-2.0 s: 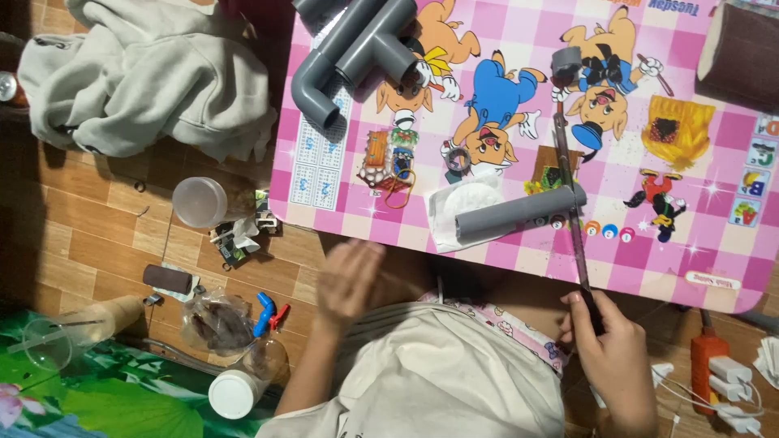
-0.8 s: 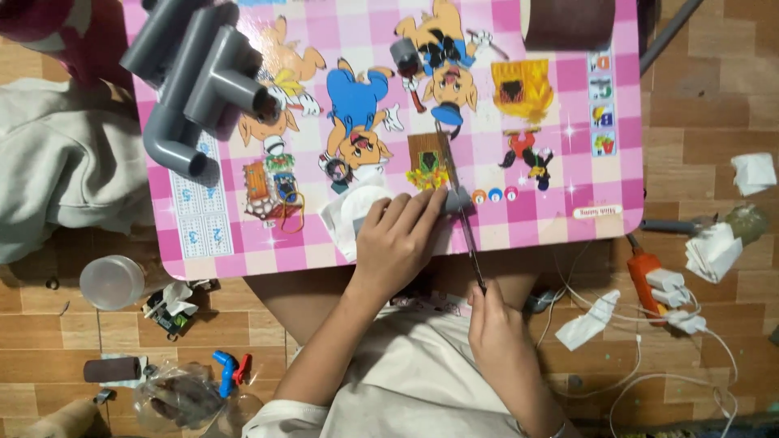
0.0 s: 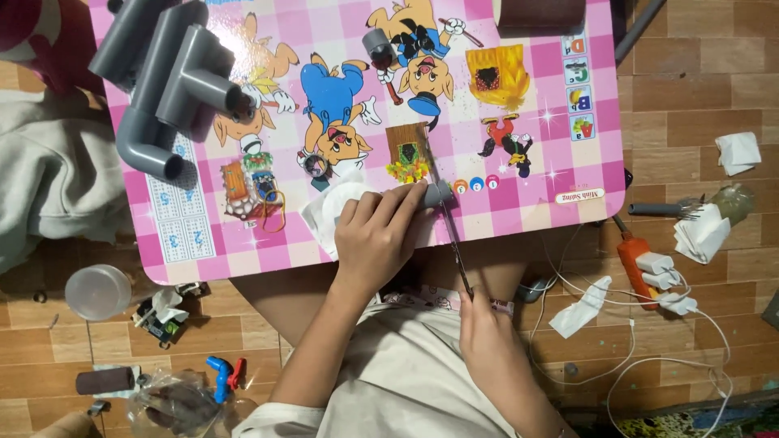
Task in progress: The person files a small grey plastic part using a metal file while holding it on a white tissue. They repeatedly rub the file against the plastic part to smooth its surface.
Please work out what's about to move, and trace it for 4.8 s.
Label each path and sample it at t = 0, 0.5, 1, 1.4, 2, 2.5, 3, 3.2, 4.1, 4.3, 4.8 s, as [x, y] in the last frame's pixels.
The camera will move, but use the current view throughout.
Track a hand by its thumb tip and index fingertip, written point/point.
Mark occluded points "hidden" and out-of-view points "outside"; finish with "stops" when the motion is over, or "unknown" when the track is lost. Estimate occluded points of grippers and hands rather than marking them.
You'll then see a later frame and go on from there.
short grey plastic pipe: [420, 197] [421, 197] [417, 190] [417, 190] [420, 192] [421, 191] [422, 197] [424, 210] [413, 217] [393, 225] [402, 223]
long thin metal file blade with black handle: [448, 217] [445, 194] [446, 207] [449, 216] [445, 204] [444, 193] [445, 209] [446, 195] [443, 179] [435, 176] [457, 172]
left hand: [425, 201]/[424, 180] [424, 205]/[430, 183] [425, 197]/[418, 174] [426, 198]/[417, 174] [429, 198]/[416, 176] [425, 198]/[424, 179] [430, 205]/[425, 184] [430, 216]/[430, 194] [416, 220]/[421, 200] [439, 264]/[434, 235] [222, 301]/[209, 286]
right hand: [463, 302]/[468, 292] [457, 267]/[459, 259] [460, 300]/[456, 296] [461, 303]/[457, 301] [458, 295]/[458, 285] [464, 267]/[467, 265] [458, 296]/[458, 286] [452, 268]/[457, 263] [445, 264]/[446, 263] [453, 271]/[450, 277] [471, 260]/[457, 268]

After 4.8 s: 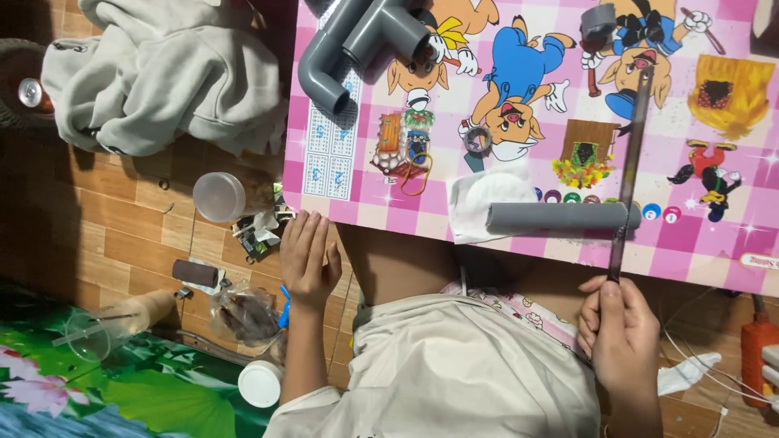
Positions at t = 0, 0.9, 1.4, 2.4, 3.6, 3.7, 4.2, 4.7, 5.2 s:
short grey plastic pipe: [562, 218] [562, 218] [562, 218] [562, 218] [555, 245] [557, 250] [553, 246] stops
long thin metal file blade with black handle: [629, 183] [625, 193] [597, 202] [597, 210] [574, 221] [574, 219] [571, 206] [574, 191] [572, 207]
left hand: [330, 237]/[324, 220] [306, 234]/[285, 207] [454, 315]/[455, 298] [529, 307]/[537, 293] [563, 257]/[573, 223] [562, 258]/[577, 226] [558, 253]/[574, 228] [560, 248]/[573, 220] [552, 244]/[570, 217]
right hand: [607, 285]/[584, 287] [610, 295]/[589, 298] [596, 322]/[583, 290] [590, 319]/[582, 290] [564, 329]/[562, 329] [559, 324]/[567, 311] [555, 310]/[560, 313] [553, 297]/[556, 296] [555, 308]/[543, 320]

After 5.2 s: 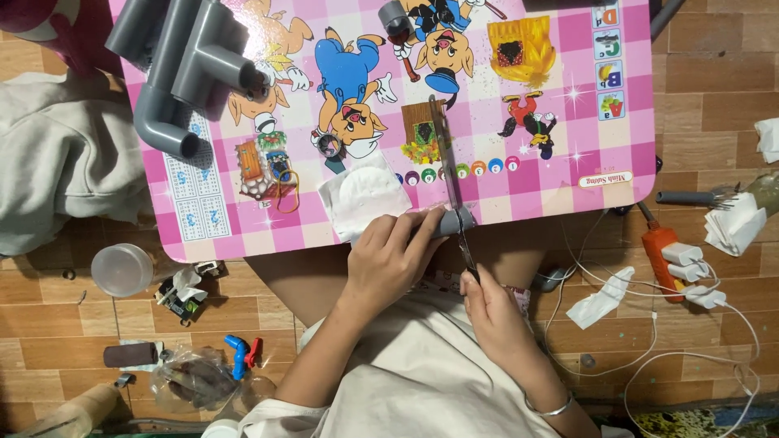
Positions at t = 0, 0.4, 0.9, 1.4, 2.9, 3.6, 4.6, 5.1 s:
short grey plastic pipe: [433, 225] [432, 221] [427, 208] [438, 242] [399, 237] [419, 218] [357, 181] [438, 239]
long thin metal file blade with black handle: [453, 189] [446, 179] [454, 211] [455, 212] [420, 229] [395, 174] [418, 206] [399, 182]
left hand: [433, 226]/[433, 199] [437, 225]/[432, 198] [425, 214]/[430, 188] [443, 252]/[439, 234] [406, 269]/[409, 242] [416, 253]/[413, 205] [361, 215]/[358, 199] [429, 269]/[427, 249]
right hand: [466, 282]/[461, 296] [462, 273]/[464, 277] [465, 307]/[471, 294] [471, 281]/[479, 276] [500, 297]/[519, 307] [490, 252]/[509, 268] [508, 271]/[519, 273] [489, 272]/[503, 271]

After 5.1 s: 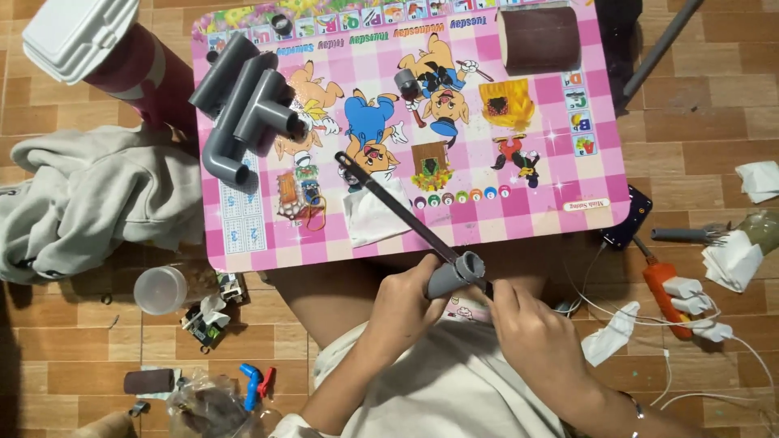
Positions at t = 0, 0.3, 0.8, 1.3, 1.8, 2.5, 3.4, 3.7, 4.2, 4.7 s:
short grey plastic pipe: [449, 277] [400, 256] [395, 195] [403, 204] [412, 223] [421, 233] [409, 230] [447, 223] [439, 201] [453, 251]
long thin metal file blade with black handle: [414, 223] [429, 249] [430, 179] [445, 142] [466, 94] [447, 95] [618, 59] [633, 50] [625, 49] [621, 54]
white tissue: [376, 213] [376, 213] [376, 213] [376, 213] [376, 213] [376, 213] [402, 195] [437, 176] [453, 195] [460, 197]
small grey plastic ring: hidden hidden hidden [422, 173] [442, 206] [450, 200] [530, 131] stops
left hand: [440, 297]/[437, 278] [397, 278]/[395, 240] [399, 220]/[402, 175] [415, 211]/[407, 210] [427, 244]/[423, 229] [429, 251]/[420, 242] [405, 256]/[396, 219] [459, 241]/[446, 207] [451, 245]/[430, 193] [444, 275]/[447, 235]
right hand: [494, 302]/[506, 300] [522, 311]/[523, 303] [506, 245]/[521, 241] [527, 259]/[528, 251] [451, 225]/[451, 182] [452, 218]/[455, 181] [545, 132]/[564, 112] [575, 126]/[567, 127] [572, 126]/[561, 128] [568, 129]/[559, 128]

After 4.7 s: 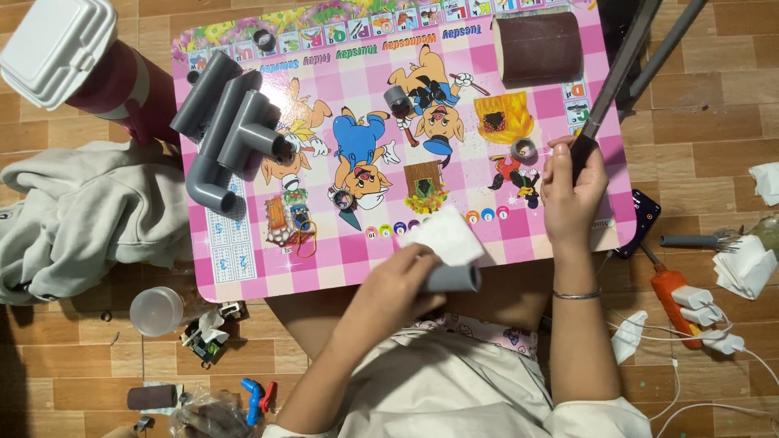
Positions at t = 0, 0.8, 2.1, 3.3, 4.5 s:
short grey plastic pipe: [446, 279] [483, 226] [439, 226] [459, 291] [431, 240]
long thin metal file blade with black handle: [618, 67] [619, 70] [598, 83] [596, 81] [601, 64]
white tissue: [447, 237] [464, 202] [416, 190] [447, 237] [457, 245]
left hand: [437, 303]/[438, 262] [456, 233]/[464, 215] [419, 236]/[430, 212] [446, 270]/[450, 266] [426, 251]/[436, 231]

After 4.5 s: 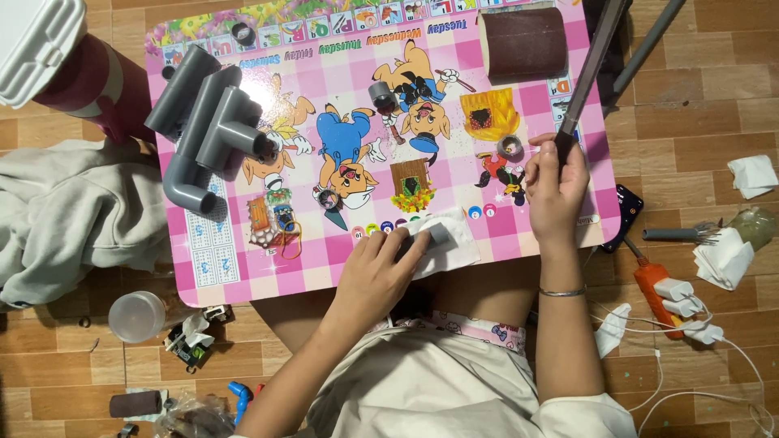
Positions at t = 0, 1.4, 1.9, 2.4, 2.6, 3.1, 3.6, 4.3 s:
long thin metal file blade with black handle: [592, 61] [431, 217] [439, 217] [442, 228] [440, 223] [444, 241] [440, 224] [436, 217]
right hand: [553, 143]/[535, 142] [463, 304]/[461, 284] [465, 309]/[465, 293] [465, 304]/[466, 295] [465, 304]/[468, 294] [473, 324]/[477, 320] [469, 311]/[466, 311] [461, 294]/[468, 284]

